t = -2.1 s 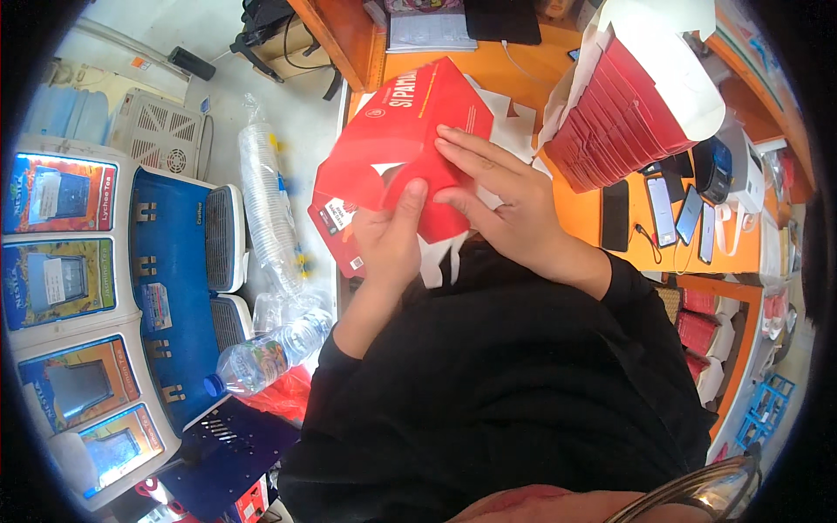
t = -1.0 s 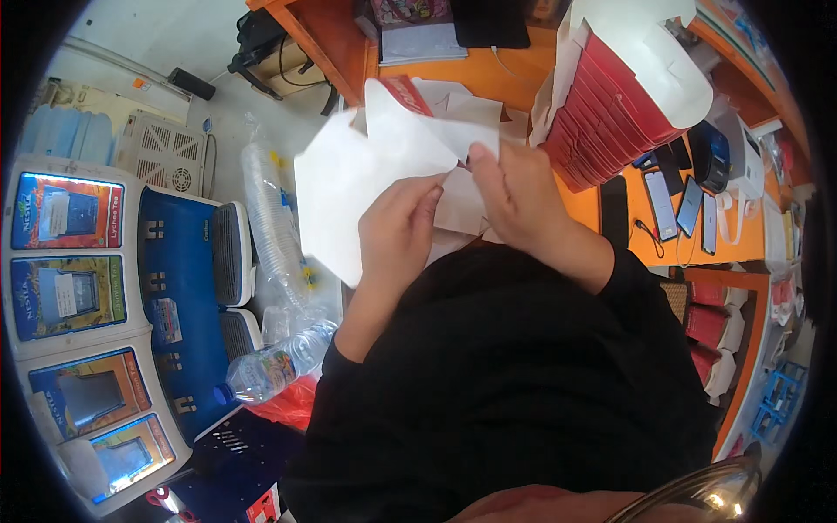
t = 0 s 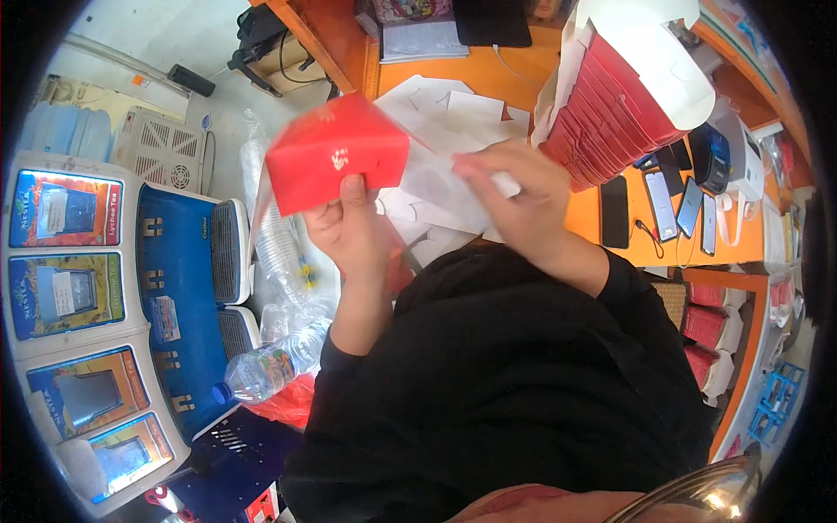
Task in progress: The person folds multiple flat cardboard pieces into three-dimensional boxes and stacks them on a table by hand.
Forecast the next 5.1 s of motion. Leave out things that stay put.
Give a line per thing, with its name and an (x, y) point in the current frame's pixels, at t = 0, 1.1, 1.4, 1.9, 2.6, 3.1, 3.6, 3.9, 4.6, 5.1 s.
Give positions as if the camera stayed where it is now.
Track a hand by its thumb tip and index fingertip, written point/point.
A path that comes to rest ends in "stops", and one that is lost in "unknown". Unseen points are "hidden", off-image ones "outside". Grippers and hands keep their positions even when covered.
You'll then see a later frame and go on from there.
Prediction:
red and white cardboard food box: (373, 163) (407, 163) (407, 193) (416, 205) (415, 197) (454, 211) (440, 226) (461, 241) (457, 241) (456, 249)
left hand: (344, 174)/(324, 154) (412, 218)/(431, 197) (401, 222)/(413, 191) (419, 230)/(436, 195) (475, 229)/(414, 183) (476, 272)/(473, 228) (461, 277)/(399, 168) (454, 243)/(452, 187) (432, 230)/(433, 201) (429, 226)/(429, 213)
right hand: (461, 175)/(469, 163) (450, 201)/(457, 186) (458, 182)/(464, 177) (451, 228)/(454, 223) (436, 183)/(423, 152) (453, 152)/(436, 159) (445, 213)/(437, 220) (456, 205)/(441, 207) (437, 226)/(430, 218) (442, 224)/(440, 219)

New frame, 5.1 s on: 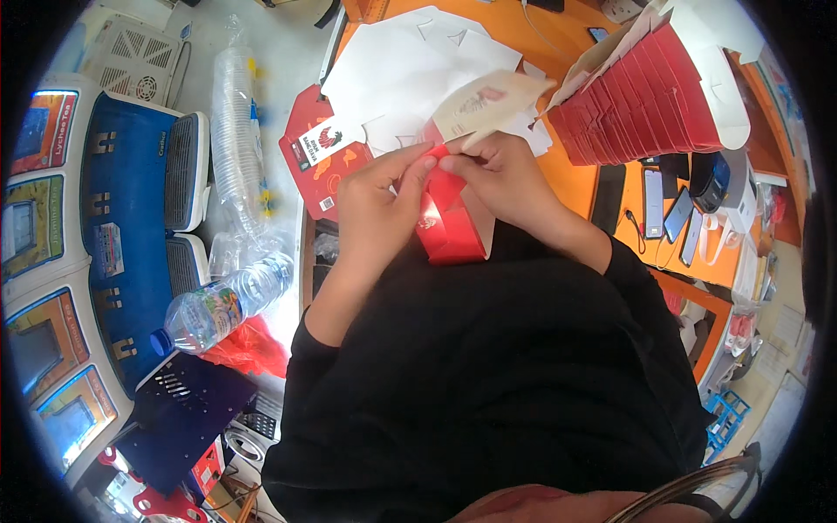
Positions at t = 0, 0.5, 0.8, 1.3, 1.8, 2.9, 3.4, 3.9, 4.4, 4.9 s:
red and white cardboard food box: (455, 194) (434, 174) (418, 170) (405, 141) outside (697, 60) (708, 51) (729, 89) stops
left hand: (426, 162)/(427, 147) (449, 252)/(398, 129) (445, 243)/(404, 157) (451, 188)/(403, 153) (486, 129)/(421, 80) (680, 119)/(688, 108) (670, 115)/(683, 121) (678, 119)/(696, 114) (542, 158)/(567, 139) (451, 167)/(461, 149)
right hand: (441, 163)/(437, 156) (448, 141)/(443, 147) (444, 138)/(440, 142) (439, 147)/(421, 138) (384, 134)/(380, 106) (701, 72)/(706, 66) (686, 73)/(685, 69) (752, 139)/(747, 111) (806, 267)/(750, 318) (732, 377)/(717, 366)

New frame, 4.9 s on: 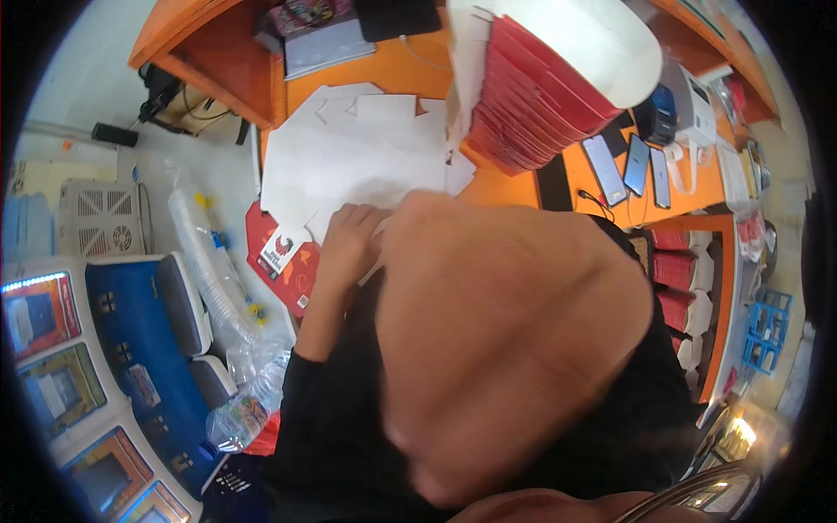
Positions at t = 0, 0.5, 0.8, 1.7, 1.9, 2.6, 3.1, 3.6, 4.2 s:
red and white cardboard food box: (360, 163) (360, 163) (360, 163) (252, 187) (185, 184) (195, 229) (227, 257) (256, 206) (215, 260)
left hand: (385, 237)/(386, 219) (367, 247)/(371, 224) (364, 229)/(361, 214) (247, 208)/(255, 201) (204, 226)/(214, 209) (205, 249)/(212, 242) (219, 264)/(237, 241) (211, 253)/(218, 238) (202, 261)/(224, 220)
right hand: (481, 476)/(466, 463) (365, 438)/(303, 424) (473, 58)/(237, 180) (427, 43)/(222, 175) (393, 33)/(195, 182) (313, 161)/(251, 109) (213, 170)/(197, 130) (220, 504)/(185, 491) (201, 197)/(201, 163)

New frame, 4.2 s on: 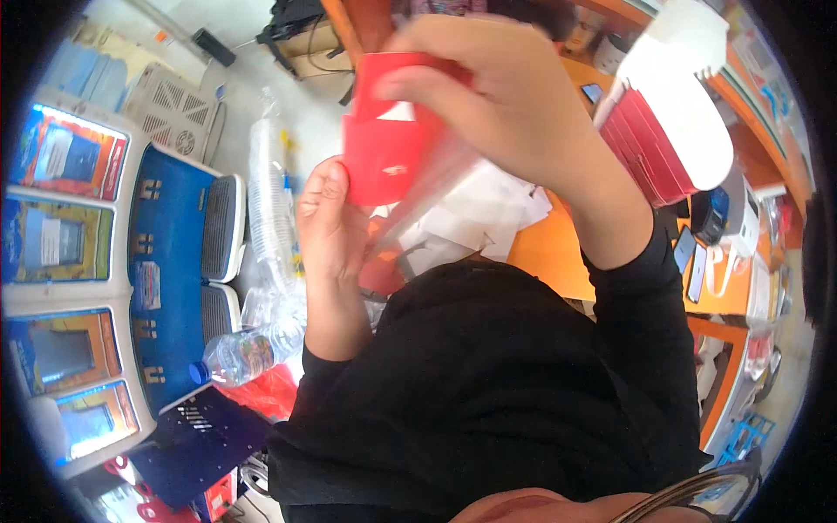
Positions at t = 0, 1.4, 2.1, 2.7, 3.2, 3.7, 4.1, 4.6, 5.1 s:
red and white cardboard food box: (412, 144) (425, 145) (406, 178) (435, 167) (435, 225) (433, 228) (427, 222) (447, 251) (444, 257)
left hand: (310, 171)/(347, 147) (400, 232)/(407, 227) (388, 184)/(405, 170) (430, 235)/(438, 226) (445, 257)/(459, 258) (441, 253)/(453, 245) (371, 207)/(366, 181) (402, 247)/(395, 244) (406, 256)/(393, 230)
right hand: (400, 96)/(408, 72) (514, 64)/(516, 36) (457, 248)/(443, 209) (481, 186)/(471, 151) (470, 241)/(466, 236) (463, 244)/(467, 211) (483, 212)/(480, 174) (492, 256)/(513, 195) (487, 257)/(505, 210)

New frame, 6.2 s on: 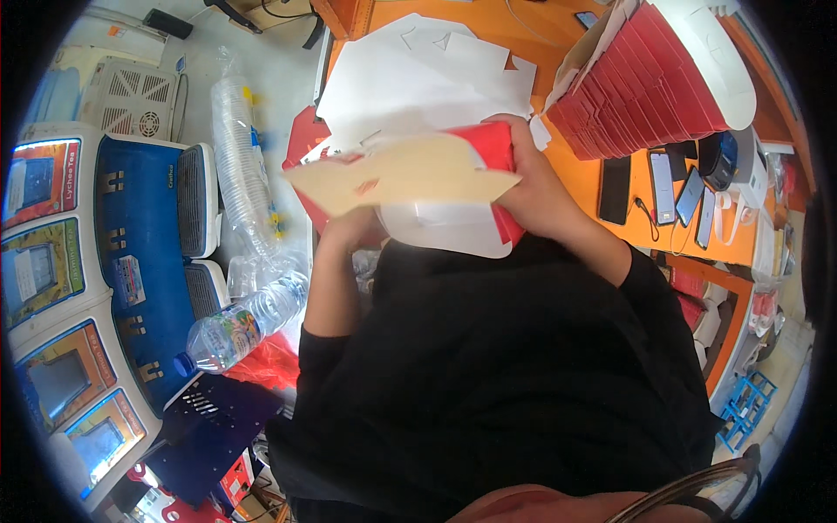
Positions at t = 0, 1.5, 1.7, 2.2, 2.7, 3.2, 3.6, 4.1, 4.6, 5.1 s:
red and white cardboard food box: (432, 190) (436, 209) (443, 209) (395, 124) (429, 144) (458, 187) (459, 184) (398, 129) hidden hidden
left hand: (382, 178)/(380, 163) (381, 195)/(372, 168) (360, 205)/(365, 168) (349, 153)/(341, 142) (368, 165)/(383, 145) (420, 196)/(428, 168) (406, 195)/(411, 175) (455, 204)/(354, 147) (617, 151)/(652, 69) (692, 109)/(702, 88)
right hand: (473, 176)/(490, 129) (487, 192)/(497, 136) (498, 160)/(496, 125) (407, 206)/(396, 157) (417, 177)/(405, 168) (428, 213)/(413, 191) (422, 216)/(426, 199) (368, 223)/(373, 197) unknown

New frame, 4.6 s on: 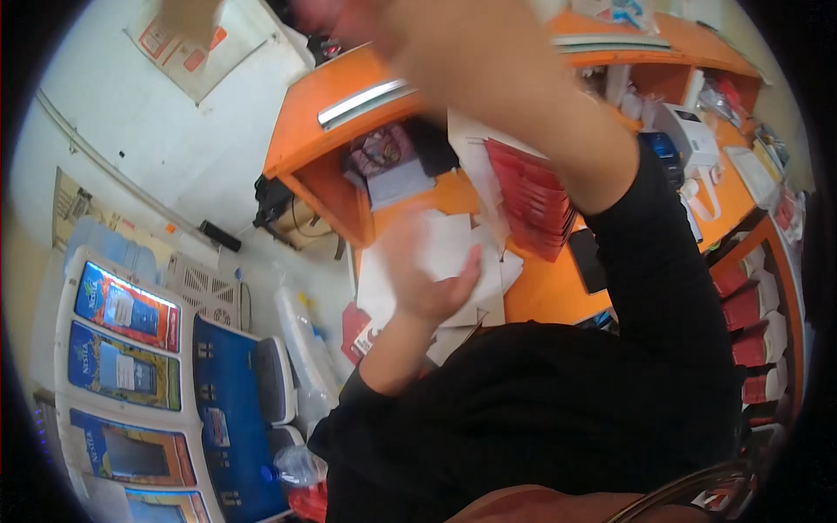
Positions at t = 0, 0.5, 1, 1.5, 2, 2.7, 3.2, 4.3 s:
red and white cardboard food box: (320, 13) (540, 70) (534, 100) (550, 118) stops
red and white cardboard food box: (445, 268) (445, 268) (445, 268) (445, 268) (445, 268) (395, 267) (405, 271) (357, 283)
left hand: (494, 244)/(439, 212) (565, 170)/(559, 151) (561, 170)/(556, 164) (562, 173)/(557, 166) (467, 339)/(460, 330) (447, 308)/(434, 294) (411, 303)/(417, 302) (367, 296)/(384, 281)
right hand: (385, 39)/(380, 16) (532, 84)/(534, 76) (524, 134)/(530, 125) (512, 159)/(529, 143) (459, 314)/(455, 296) (450, 304)/(453, 304) (437, 273)/(434, 263) (452, 353)/(415, 327)

